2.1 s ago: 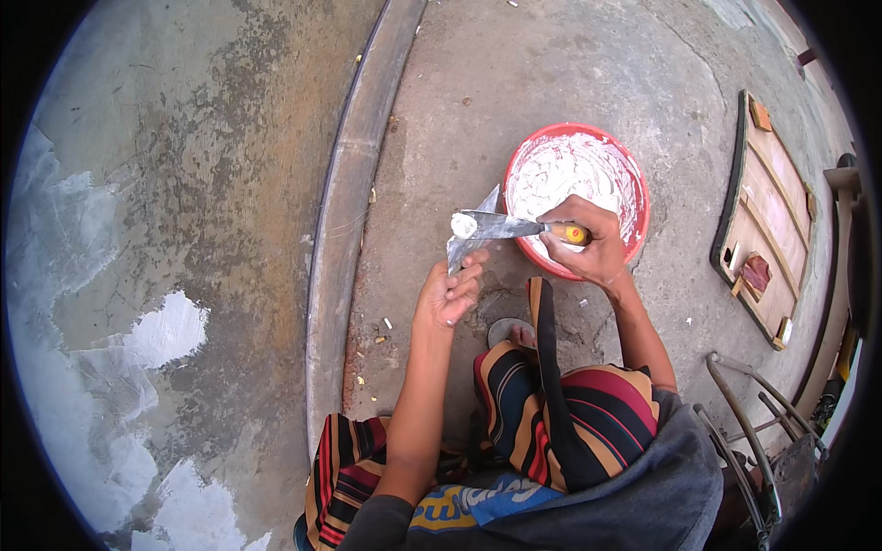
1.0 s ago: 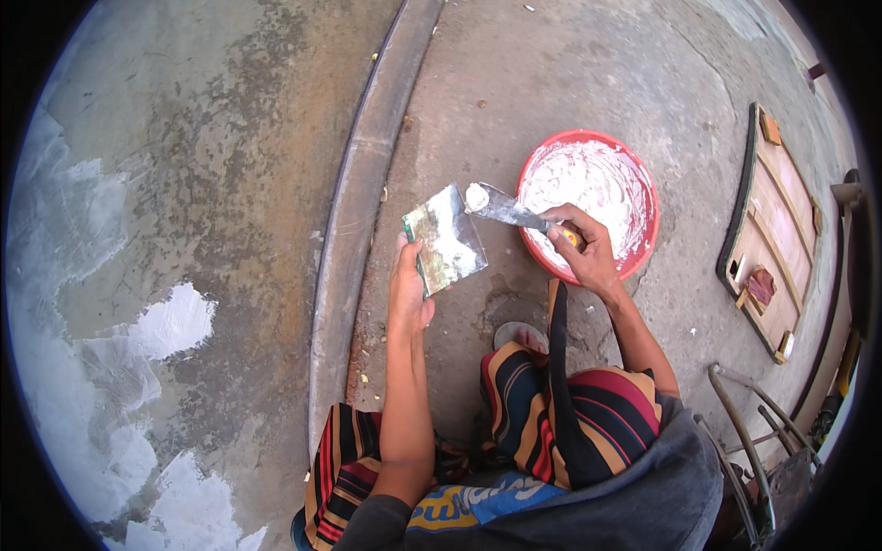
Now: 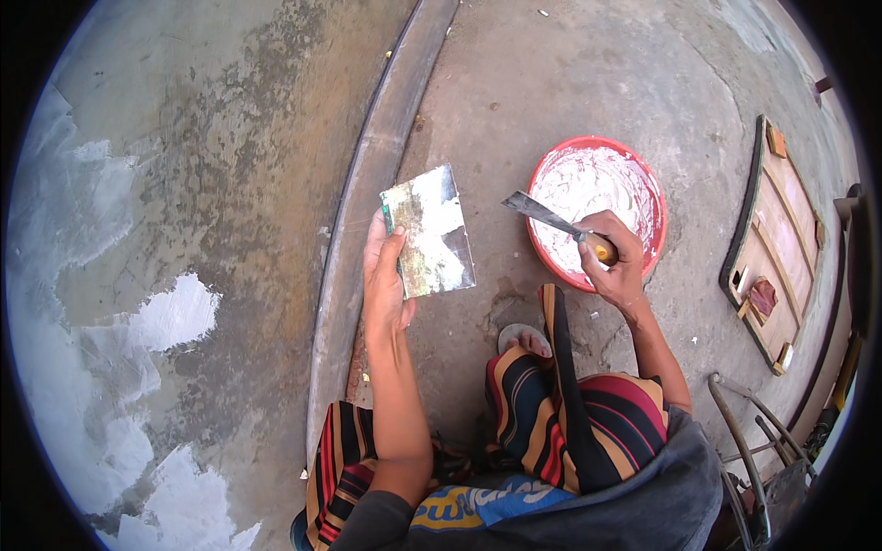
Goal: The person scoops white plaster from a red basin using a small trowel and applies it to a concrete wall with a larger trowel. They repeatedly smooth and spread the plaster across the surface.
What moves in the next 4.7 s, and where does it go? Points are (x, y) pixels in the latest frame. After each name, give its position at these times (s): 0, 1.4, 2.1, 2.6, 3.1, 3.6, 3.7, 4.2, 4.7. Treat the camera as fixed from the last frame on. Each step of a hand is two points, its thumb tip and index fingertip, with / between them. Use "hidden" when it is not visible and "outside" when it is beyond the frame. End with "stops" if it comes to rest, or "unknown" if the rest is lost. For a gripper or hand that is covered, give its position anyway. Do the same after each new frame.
small putty knife with orange handle: (565, 226) (677, 205) (654, 197) (649, 176) (655, 184) stops
wide rectangular metal scraper: (429, 231) hidden (413, 251) (429, 243) (432, 206) (426, 194) (431, 185) (389, 142) (312, 133)
red basin of white plaster: (597, 214) (594, 172) (609, 127) stops
right hand: (578, 245)/(577, 228) (648, 216)/(654, 226) (659, 210)/(665, 202) (657, 185)/(655, 178) outside outside outside outside (495, 85)/(479, 77)

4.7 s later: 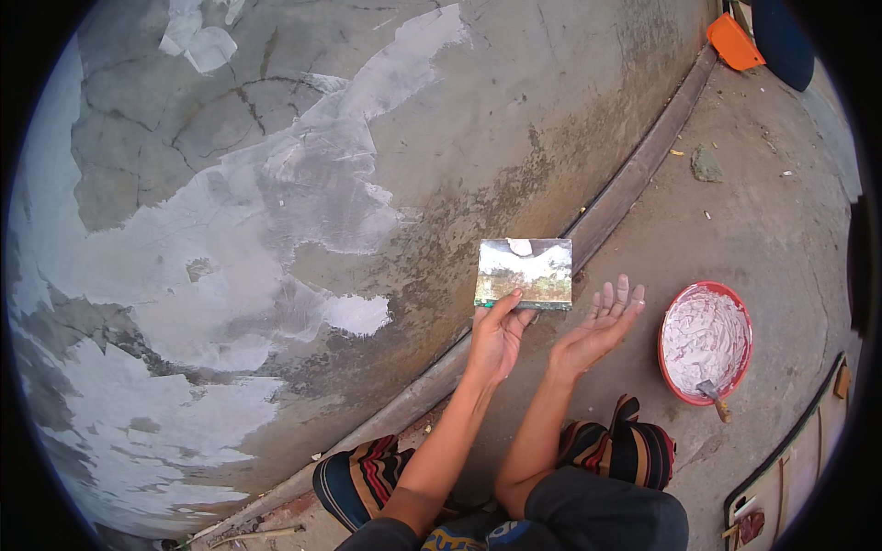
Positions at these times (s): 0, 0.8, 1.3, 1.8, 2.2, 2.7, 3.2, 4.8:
wide rectangular metal scraper: (524, 273) (530, 231) (478, 162) (452, 199) (492, 163) (487, 150) (520, 147) (493, 176)
left hand: (514, 292)/(512, 276) (466, 310)/(460, 301) (426, 338)/(425, 328) (433, 353)/(435, 343) (446, 356)/(448, 345) (457, 360)/(459, 350) (475, 357)/(478, 348) (459, 362)/(459, 354)
right hand: (636, 302)/(634, 282) (537, 248)/(527, 243) (472, 200)/(488, 163) (461, 226)/(473, 193) (501, 192)/(501, 164) (492, 188)/(494, 153) (522, 167)/(525, 147) (492, 208)/(488, 176)

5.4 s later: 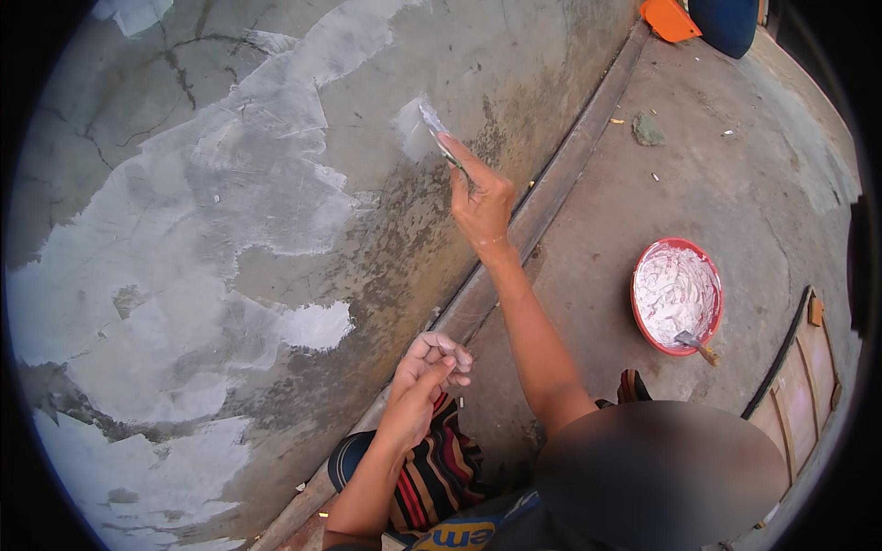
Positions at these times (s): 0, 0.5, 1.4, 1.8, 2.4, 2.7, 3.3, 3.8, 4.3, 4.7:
wide rectangular metal scraper: (440, 135) (420, 144) (354, 146) (390, 151) (404, 106) (342, 164) (332, 107) (405, 92) (298, 136) (283, 147)
left hand: (451, 359)/(449, 351) (458, 352)/(458, 346) (424, 358)/(427, 348) (459, 366)/(461, 359) (439, 362)/(444, 358) (425, 362)/(431, 357) (428, 361)/(432, 358) (474, 380)/(478, 373) (466, 381)/(471, 376) (456, 380)/(461, 374)
right hand: (451, 172)/(441, 141) (431, 167)/(427, 141) (356, 187)/(341, 146) (408, 192)/(392, 147) (406, 150)/(397, 98) (367, 187)/(346, 144) (342, 143)/(329, 92) (381, 116)/(377, 81) (331, 147)/(317, 100) (318, 169)/(291, 126)

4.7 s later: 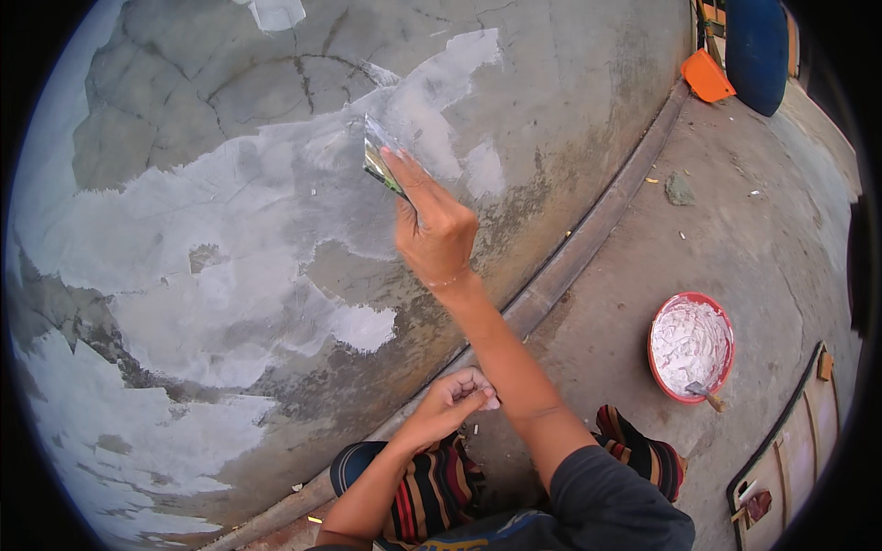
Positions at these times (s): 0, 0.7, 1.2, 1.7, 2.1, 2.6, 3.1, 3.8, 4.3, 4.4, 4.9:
wide rectangular metal scraper: (384, 157) (452, 118) (438, 124) (473, 169) (462, 126) (465, 150) (455, 164) (509, 104) (501, 75) (490, 73) (571, 100)
left hand: (489, 390)/(493, 386) (497, 384)/(500, 381) (490, 388)/(493, 380) (497, 394)/(501, 383) (506, 404)/(508, 391) (513, 409)/(514, 394) stops
right hand: (409, 183)/(397, 141) (458, 165)/(445, 123) (478, 148)/(436, 122) (508, 178)/(460, 172) (497, 143)/(448, 124) (489, 172)/(453, 146) (479, 182)/(447, 153) (505, 128)/(495, 89) (496, 106)/(497, 70) (491, 104)/(494, 66) (575, 106)/(569, 92)

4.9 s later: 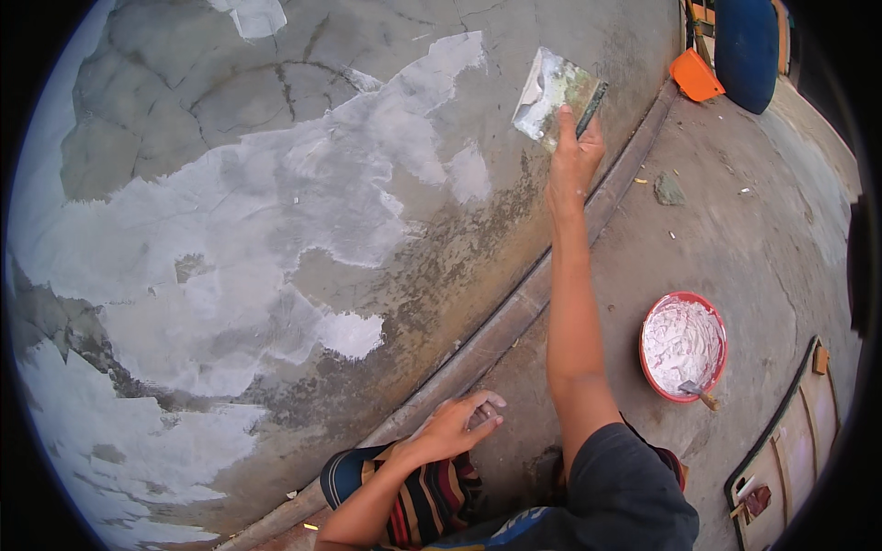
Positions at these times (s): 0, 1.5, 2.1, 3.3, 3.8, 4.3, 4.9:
small putty knife with orange handle: (699, 394) hidden (698, 387) (643, 369) (630, 371) (716, 331) (641, 379)
wide rectangular metal scraper: (557, 101) (527, 267) (564, 349) (588, 369) (586, 374) (583, 380) (574, 364)
left hand: (500, 420)/(501, 403) (531, 288)/(534, 282) (560, 362)/(558, 346) (586, 383)/(588, 371) (587, 389)/(584, 373) (582, 393)/(578, 378) (575, 377)/(576, 366)
right hand: (561, 107)/(555, 93) (538, 292)/(535, 307) (701, 403)/(708, 388) (650, 396)/(644, 377) (636, 397)/(630, 378) (705, 364)/(718, 343) (651, 401)/(650, 381)

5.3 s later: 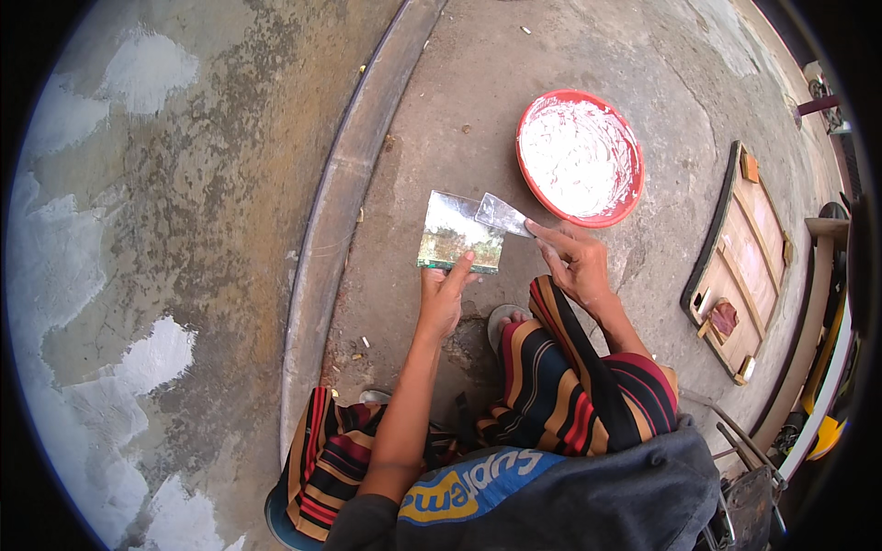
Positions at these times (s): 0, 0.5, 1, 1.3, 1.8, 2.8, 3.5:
small putty knife with orange handle: (525, 227) (520, 237) (500, 217) (506, 240) (493, 249) (504, 220) (526, 209)
wide rectangular metal scraper: (462, 233) (454, 234) (465, 247) (435, 235) (424, 237) (449, 232) (463, 238)
left hand: (466, 252)/(460, 233) (463, 253)/(459, 237) (473, 262)/(477, 264) (455, 250)/(465, 246) (446, 252)/(457, 249) (458, 251)/(456, 245) (460, 248)/(465, 243)
right hand: (546, 246)/(533, 223) (538, 254)/(528, 233) (513, 237)/(504, 215) (526, 253)/(515, 232) (521, 261)/(504, 239) (529, 237)/(512, 215) (544, 221)/(530, 195)

